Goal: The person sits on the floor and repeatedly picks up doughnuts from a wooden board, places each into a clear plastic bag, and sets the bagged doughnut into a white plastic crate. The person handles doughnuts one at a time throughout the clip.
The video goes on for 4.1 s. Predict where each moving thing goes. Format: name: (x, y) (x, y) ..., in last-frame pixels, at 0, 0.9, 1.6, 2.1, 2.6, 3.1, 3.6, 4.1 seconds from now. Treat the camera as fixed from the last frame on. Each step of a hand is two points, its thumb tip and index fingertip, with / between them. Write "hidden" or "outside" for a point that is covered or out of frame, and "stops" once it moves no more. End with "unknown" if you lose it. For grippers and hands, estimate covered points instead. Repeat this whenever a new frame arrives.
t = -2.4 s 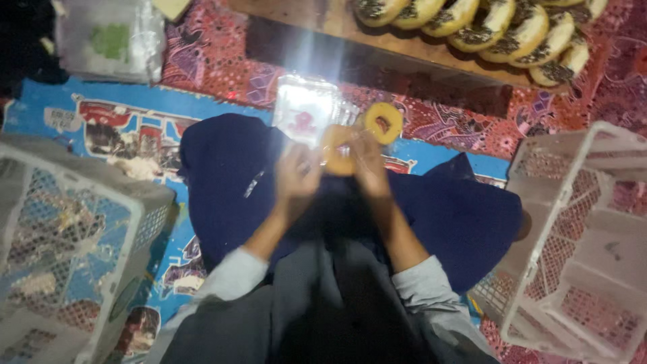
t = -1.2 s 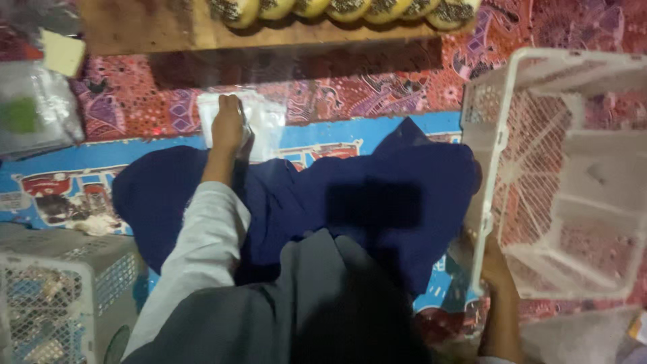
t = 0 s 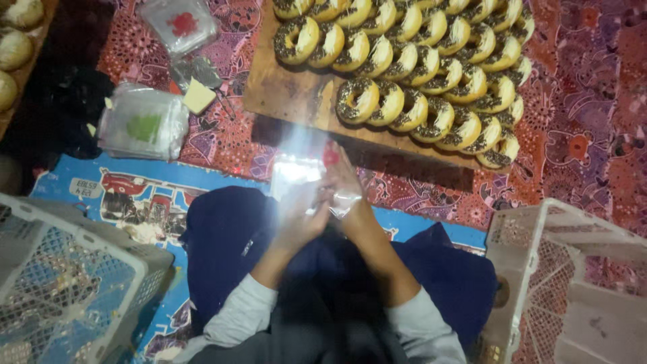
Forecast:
chocolate and cheese doughnut: (357, 101) (317, 164) (296, 159) (276, 154) (233, 254) (240, 252) (243, 258) (239, 239)
clear bag with red logo: (334, 174) (283, 151) (287, 155) (274, 152) (231, 255) (238, 252) (241, 259) (241, 242)
left hand: (325, 197)/(324, 182) (252, 127)/(262, 123) (322, 197)/(316, 188) (317, 206)/(301, 184) (224, 231)/(235, 224) (234, 236)/(241, 231) (240, 239)/(249, 233) (231, 243)/(219, 228)
right hand: (320, 194)/(318, 165) (322, 192)/(340, 151) (312, 175)/(320, 141) (295, 171)/(303, 135) (246, 241)/(245, 235) (246, 216)/(236, 200) (248, 243)/(232, 223) (270, 246)/(266, 224)

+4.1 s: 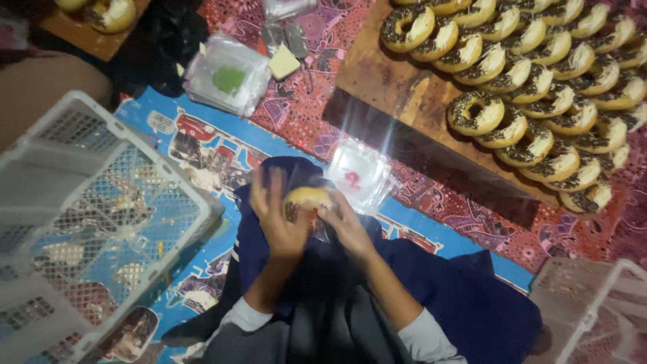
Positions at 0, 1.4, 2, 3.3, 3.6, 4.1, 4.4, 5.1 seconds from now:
chocolate and cheese doughnut: (307, 205) (422, 202) stops
chocolate and cheese doughnut: (475, 113) (475, 113) (475, 113) (394, 132) (372, 139) (366, 135) (323, 180) (305, 221)
clear bag with red logo: (309, 209) (422, 202) stops
clear bag with red logo: (356, 177) (354, 174) (412, 154) (383, 125) (362, 132) (362, 131) (323, 180) (307, 222)
left hand: (297, 206)/(287, 189) (360, 176)/(365, 172) (404, 180)/(407, 170) (404, 174)/(370, 142) (389, 174)/(387, 165) (379, 201)/(377, 174) (306, 190)/(312, 184) (302, 201)/(304, 196)
right hand: (322, 221)/(322, 199) (388, 173)/(404, 163) (398, 174)/(411, 147) (391, 160)/(418, 120) (386, 157)/(390, 121) (361, 158)/(386, 121) (331, 193)/(336, 180) (307, 197)/(297, 176)

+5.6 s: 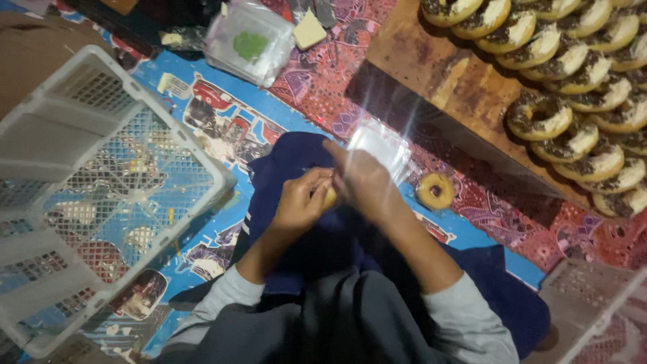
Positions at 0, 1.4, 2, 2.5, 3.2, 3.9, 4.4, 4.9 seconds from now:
chocolate and cheese doughnut: (329, 196) (347, 189) (316, 204) (321, 184) (432, 199) stops
chocolate and cheese doughnut: (450, 7) (450, 7) (450, 7) (450, 7) (450, 7) (450, 7) (450, 7) (429, 50)
clear bag with red logo: (329, 196) (346, 187) (316, 201) (320, 183) (432, 199) stops
clear bag with red logo: (378, 150) (378, 150) (378, 150) (378, 150) (380, 164) (395, 123) (395, 70) (350, 43)
left hand: (327, 181)/(331, 176) (330, 173)/(332, 176) (310, 169)/(310, 176) (292, 159)/(292, 169) (375, 153)/(380, 133) (389, 105)/(390, 94) (381, 43)/(373, 33) (325, 30)/(341, 22)
right hand: (343, 166)/(340, 138) (375, 171)/(364, 174) (340, 178)/(334, 177) (340, 186)/(341, 190) (449, 194)/(449, 188) (424, 136)/(441, 115) (405, 77)/(398, 57) (409, 81)/(453, 37)

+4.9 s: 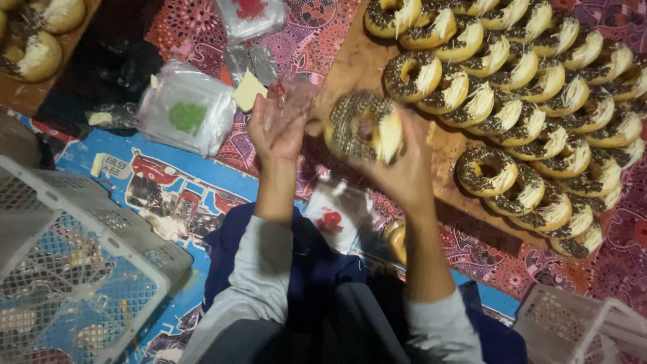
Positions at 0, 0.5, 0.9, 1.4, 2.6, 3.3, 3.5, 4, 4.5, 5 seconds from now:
chocolate and cheese doughnut: (364, 128) (350, 139) (326, 187) (256, 292) (258, 275) (265, 312) (268, 263) (315, 267) (414, 257) (404, 241)
clear bag with red logo: (288, 109) (346, 140) (323, 201) (249, 305) (258, 282) (265, 315) (268, 269) (317, 269) (417, 260) (406, 243)
left hand: (261, 96)/(275, 88) (370, 191)/(312, 145) (346, 261)/(345, 231) (243, 260)/(251, 251) (243, 257)/(220, 236) (253, 266)/(255, 267) (227, 280)/(230, 286) (287, 279)/(282, 281) (326, 193)/(325, 192) (398, 235)/(373, 223)
right hand: (353, 150)/(391, 100) (337, 158)/(379, 116) (335, 208)/(356, 157) (268, 279)/(266, 269) (295, 270)/(286, 245) (293, 274)/(286, 275) (304, 258)/(307, 268) (325, 253)/(320, 244) (423, 250)/(421, 244) (418, 253)/(416, 248)

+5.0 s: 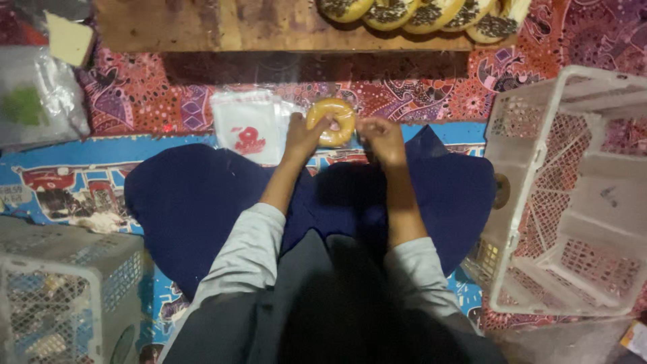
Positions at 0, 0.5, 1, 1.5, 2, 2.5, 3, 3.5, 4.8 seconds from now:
chocolate and cheese doughnut: (331, 122) (347, 130) (606, 213) (519, 221) (519, 221) (519, 221) (519, 221) (519, 221) hidden
chocolate and cheese doughnut: (346, 6) (346, 6) (346, 6) (346, 6) (346, 6) (346, 6) outside (241, 68) (171, 193)
clear bag with red logo: (331, 122) (347, 130) (606, 213) (519, 221) (519, 221) (519, 221) (519, 221) (519, 221) hidden
clear bag with red logo: (248, 127) (248, 127) (248, 127) (250, 124) (237, 120) (260, 85) (222, 39) (219, 47) (167, 196)
left hand: (329, 119)/(305, 120) (339, 119)/(341, 117) (321, 125)/(308, 123) (237, 104)/(236, 101) (224, 119)/(184, 88) (268, 126)/(230, 86) (210, 32)/(211, 17) (174, 61)/(203, 8) (175, 200)/(175, 188)
right hand: (364, 128)/(363, 124) (358, 117)/(351, 110) (605, 223)/(611, 202) (507, 194)/(531, 177) (258, 130)/(254, 116) (269, 120)/(265, 89) (342, 15)/outside (244, 104)/(264, 31) (204, 192)/(201, 174)

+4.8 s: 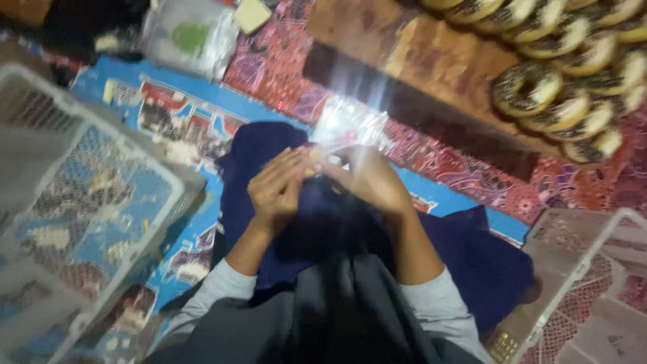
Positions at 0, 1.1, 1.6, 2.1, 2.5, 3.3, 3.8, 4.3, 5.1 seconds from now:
chocolate and cheese doughnut: (314, 160) (280, 176) (279, 178) (358, 167) (412, 155) (433, 134) stops
chocolate and cheese doughnut: (441, 2) (441, 2) (441, 2) (441, 2) (441, 2) (441, 2) (441, 2) (441, 2) (360, 35)
clear bag with red logo: (314, 160) (276, 175) (278, 177) (358, 166) (413, 154) (433, 134) stops
clear bag with red logo: (348, 126) (348, 126) (348, 126) (348, 126) (352, 146) (355, 142) (376, 124) (361, 39) (354, 36)
left hand: (303, 167)/(308, 158) (287, 200)/(281, 188) (253, 182)/(260, 185) (334, 175)/(327, 174) (348, 134)/(353, 130) (347, 130)/(346, 132) (364, 116)/(367, 108) (331, 25)/(325, 9) (304, 34)/(346, 10)
right hand: (322, 173)/(321, 158) (309, 202)/(307, 170) (317, 171)/(311, 178) (365, 171)/(365, 159) (411, 146)/(419, 138) (387, 129)/(393, 115) (383, 132)/(380, 114) (420, 29)/(424, 21) (343, 77)/(385, 18)

